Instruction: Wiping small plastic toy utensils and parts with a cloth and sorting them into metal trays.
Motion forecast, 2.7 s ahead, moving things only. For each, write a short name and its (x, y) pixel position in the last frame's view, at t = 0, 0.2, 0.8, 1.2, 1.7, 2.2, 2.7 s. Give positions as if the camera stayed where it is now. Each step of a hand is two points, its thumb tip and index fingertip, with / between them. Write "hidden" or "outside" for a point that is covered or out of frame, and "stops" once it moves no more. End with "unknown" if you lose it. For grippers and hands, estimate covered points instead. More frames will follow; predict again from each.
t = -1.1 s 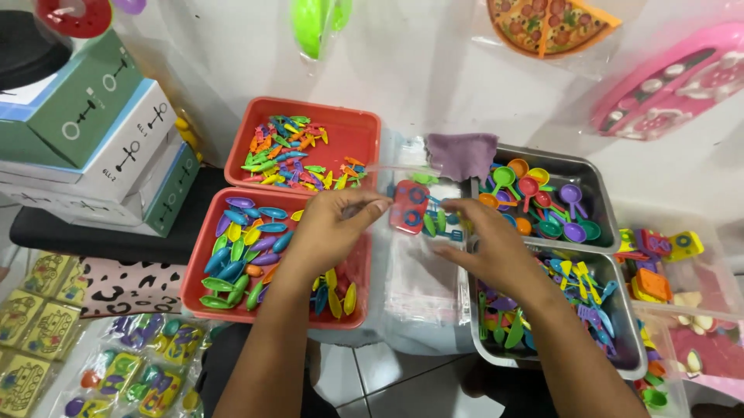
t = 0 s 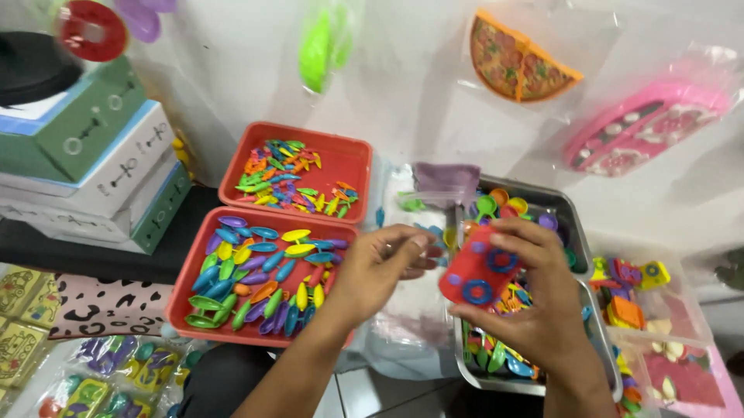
red toy stove with blue burners: (481, 269) (494, 285) (501, 274) (481, 262) (484, 267) (477, 280) (448, 351)
small clear plastic bag: (436, 232) (457, 247) (475, 244) (455, 236) (459, 244) (459, 239) (446, 230)
left hand: (420, 242)/(435, 241) (464, 277)/(469, 260) (473, 276)/(475, 256) (461, 258)/(457, 240) (464, 255)/(469, 246) (454, 246)/(461, 242) (431, 226)/(437, 220)
right hand: (461, 300)/(495, 237) (476, 284)/(506, 241) (497, 283)/(556, 231) (490, 277)/(508, 246) (497, 279)/(492, 273) (491, 292)/(484, 285) (455, 351)/(450, 348)

